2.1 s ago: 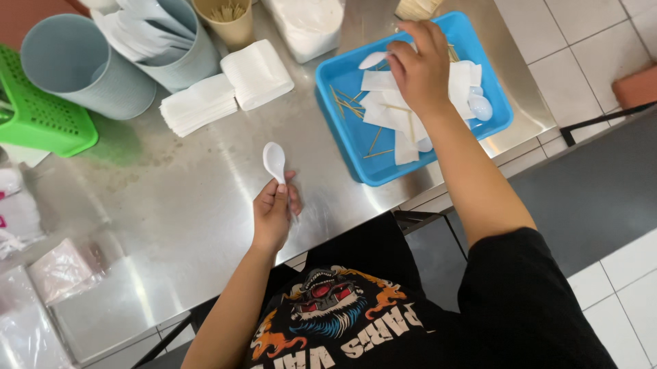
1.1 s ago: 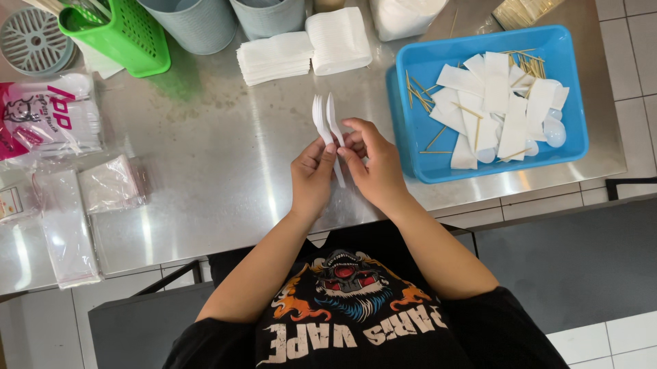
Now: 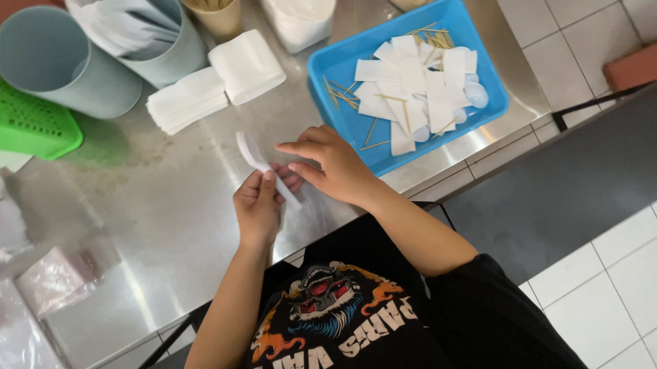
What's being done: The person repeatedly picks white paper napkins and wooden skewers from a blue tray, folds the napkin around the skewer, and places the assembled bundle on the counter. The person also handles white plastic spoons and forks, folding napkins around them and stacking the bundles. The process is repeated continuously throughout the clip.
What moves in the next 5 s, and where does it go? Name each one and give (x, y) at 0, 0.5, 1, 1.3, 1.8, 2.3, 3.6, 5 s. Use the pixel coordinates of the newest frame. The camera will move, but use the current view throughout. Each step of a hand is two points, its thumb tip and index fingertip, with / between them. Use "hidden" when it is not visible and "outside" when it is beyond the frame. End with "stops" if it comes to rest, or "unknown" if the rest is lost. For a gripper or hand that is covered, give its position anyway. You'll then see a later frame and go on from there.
stack of white plastic spoons: (265, 169) (261, 178) (265, 179) (266, 179) (266, 180) (285, 173) (260, 178) (88, 25)
white plastic spoon: hidden hidden (453, 83) (452, 85) (475, 87) (366, 134) (268, 181) hidden
left hand: (270, 172)/(279, 165) (262, 183)/(273, 180) (267, 184)/(277, 180) (267, 184)/(277, 180) (268, 184)/(279, 184) (289, 177)/(301, 173) (282, 182)/(284, 171) (116, 54)/outside
right hand: (292, 164)/(276, 146) (470, 92)/(457, 74) (453, 90)/(457, 93) (452, 92)/(466, 73) (515, 101)/(511, 102) (359, 109)/(361, 112) (275, 181)/(251, 169) (142, 53)/(117, 25)

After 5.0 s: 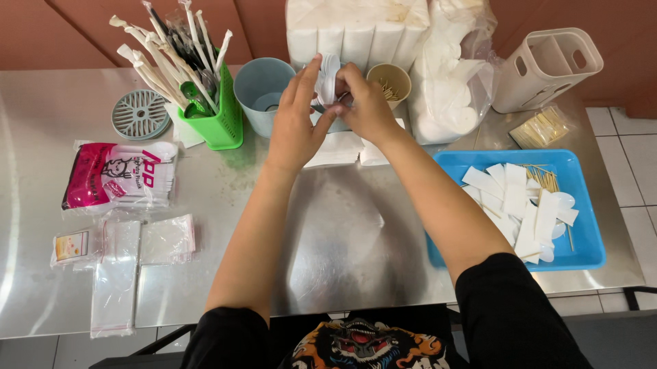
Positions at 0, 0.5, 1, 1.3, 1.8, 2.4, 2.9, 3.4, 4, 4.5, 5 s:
folded white paper napkin: (499, 215) (499, 215) (499, 215) (499, 215) (499, 215) (499, 215) (493, 208) (499, 219) (436, 213) (366, 225) (368, 232)
left hand: (338, 106)/(318, 60) (322, 111)/(326, 91) (325, 112)/(325, 83) (324, 115)/(326, 84) (367, 136)/(366, 118) (410, 254)/(420, 244) (405, 249)/(413, 243) (402, 248)/(412, 242) (394, 223)/(419, 219) (351, 218)/(385, 210) (379, 229)/(390, 224)
right hand: (338, 107)/(341, 87) (324, 111)/(326, 109) (326, 123)/(329, 115) (327, 126)/(331, 114) (362, 125)/(372, 106) (505, 220)/(509, 213) (489, 232)/(499, 230) (512, 228)/(507, 228) (430, 237)/(434, 239) (365, 257)/(368, 251) (471, 207)/(476, 205)

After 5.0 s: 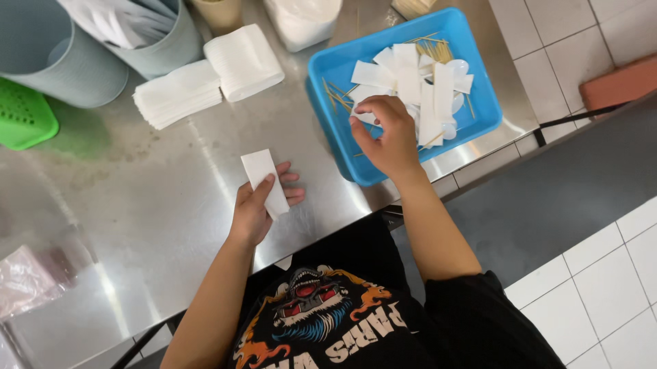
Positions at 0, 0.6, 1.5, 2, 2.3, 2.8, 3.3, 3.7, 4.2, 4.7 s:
folded white paper napkin: (265, 182) (269, 184) (264, 179) (265, 171) (263, 155) hidden hidden hidden hidden hidden
folded white paper napkin: (407, 73) (407, 73) (398, 83) (286, 127) (255, 162) (250, 166) (247, 164) (250, 179) stops
folded white paper napkin: hidden hidden hidden (400, 76) (400, 76) (400, 76) (400, 76) (400, 76) (398, 77) (410, 62)
left hand: (272, 176)/(286, 165) (268, 179)/(284, 171) (246, 176)/(280, 163) (249, 166)/(285, 158) (241, 160)/(277, 147) (235, 166)/(260, 142) (249, 164)/(264, 145) (245, 173)/(259, 155) stops
right hand: (353, 118)/(356, 114) (406, 92)/(419, 90) (394, 92)/(400, 80) (298, 143)/(291, 139) (265, 173)/(258, 177) (256, 185)/(252, 186) (256, 207)/(247, 195) (359, 94)/(361, 90) (402, 86)/(411, 71) (415, 68)/(423, 73)

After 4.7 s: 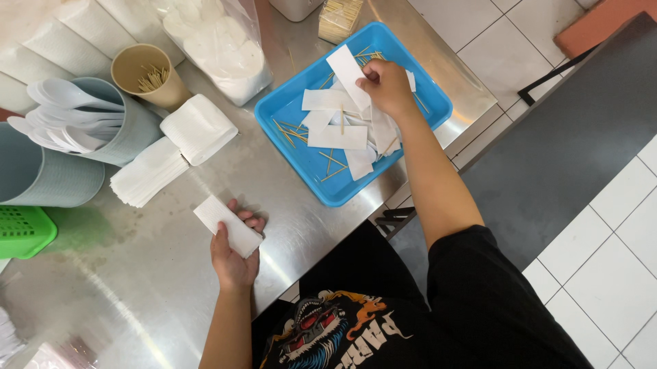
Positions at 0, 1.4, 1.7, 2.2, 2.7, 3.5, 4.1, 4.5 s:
folded white paper napkin: (350, 78) (232, 221) (232, 221) (232, 222) (232, 223) (234, 223) (235, 219) hidden
folded white paper napkin: (327, 100) (327, 100) (327, 100) (327, 100) (326, 98) (336, 62) (261, 165) (241, 210)
left hand: (220, 224)/(235, 203) (216, 218)/(234, 192) (230, 211)/(241, 200) (225, 217)/(234, 197) (224, 220)/(234, 199) (225, 218)/(235, 198) (216, 218)/(240, 193) (228, 213)/(246, 194)
right hand: (359, 81)/(367, 84) (247, 215)/(251, 202) (249, 223)/(250, 204) (277, 159)/(284, 147) (325, 100)/(329, 76) (339, 57)/(343, 57) (262, 156)/(265, 150) (244, 201)/(248, 188)

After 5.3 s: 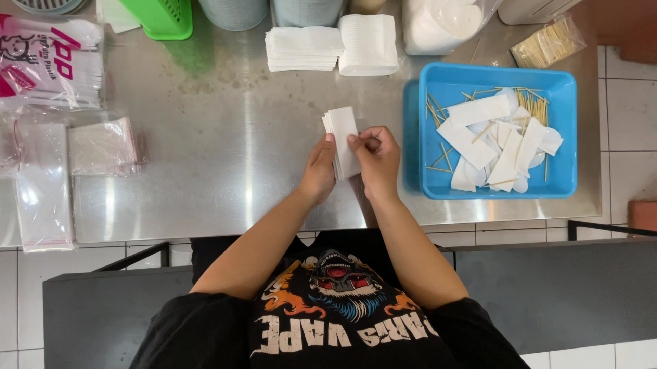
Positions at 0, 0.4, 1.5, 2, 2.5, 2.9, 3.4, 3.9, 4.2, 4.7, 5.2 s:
folded white paper napkin: (345, 141) (336, 139) (334, 146) (332, 146) hidden hidden hidden hidden hidden hidden hidden
folded white paper napkin: (479, 111) (479, 111) (469, 112) (365, 116) (338, 129) hidden hidden hidden hidden hidden hidden
stack of folded white napkins: hidden hidden hidden hidden (334, 129) (327, 136) (312, 140) (318, 46) (309, 34) (310, 39) (322, 40)
left hand: (330, 134)/(352, 132) (333, 139)/(345, 135) (331, 137)/(342, 128) (318, 135)/(346, 139) (332, 133)/(354, 128) (309, 135)/(347, 118) (298, 130)/(302, 106) (287, 53)/(288, 24) (278, 32)/outside (303, 58)/(305, 27) (333, 87)/(326, 43)
right hand: (352, 135)/(361, 137) (342, 141)/(351, 140) (468, 122)/(476, 113) (375, 132)/(373, 124) (342, 145)/(342, 128) (336, 158)/(334, 122) (319, 161)/(323, 124) (334, 49)/(343, 24) (329, 35)/(349, 19) (310, 62)/(310, 33) (340, 67)/(352, 34)

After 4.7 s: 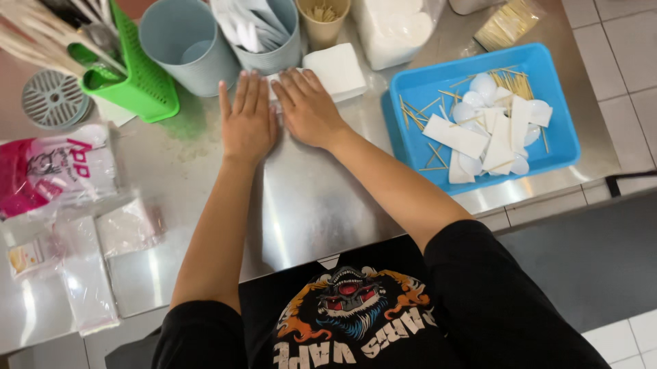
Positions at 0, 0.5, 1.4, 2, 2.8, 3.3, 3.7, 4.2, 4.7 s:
folded white paper napkin: (455, 136) (455, 136) (453, 132) (477, 123) (353, 162) (343, 184) (343, 185) (346, 184) (348, 180)
folded white paper napkin: (519, 123) (519, 123) (519, 123) (519, 123) (519, 123) (519, 123) (520, 120) (544, 114) (428, 127)
left hand: (273, 105)/(266, 79) (303, 126)/(285, 90) (375, 206)/(383, 194) (375, 204)/(382, 191) (334, 162)/(365, 148) (331, 170)/(356, 161) (331, 173)/(356, 161) (324, 171)/(356, 154) (326, 164)/(363, 162)
right hand: (280, 107)/(273, 83) (305, 106)/(308, 74) (456, 149)/(456, 141) (484, 131)/(478, 127) (346, 192)/(349, 185) (493, 150)/(493, 147) (508, 138)/(518, 135) (551, 133)/(548, 127) (440, 144)/(440, 143)

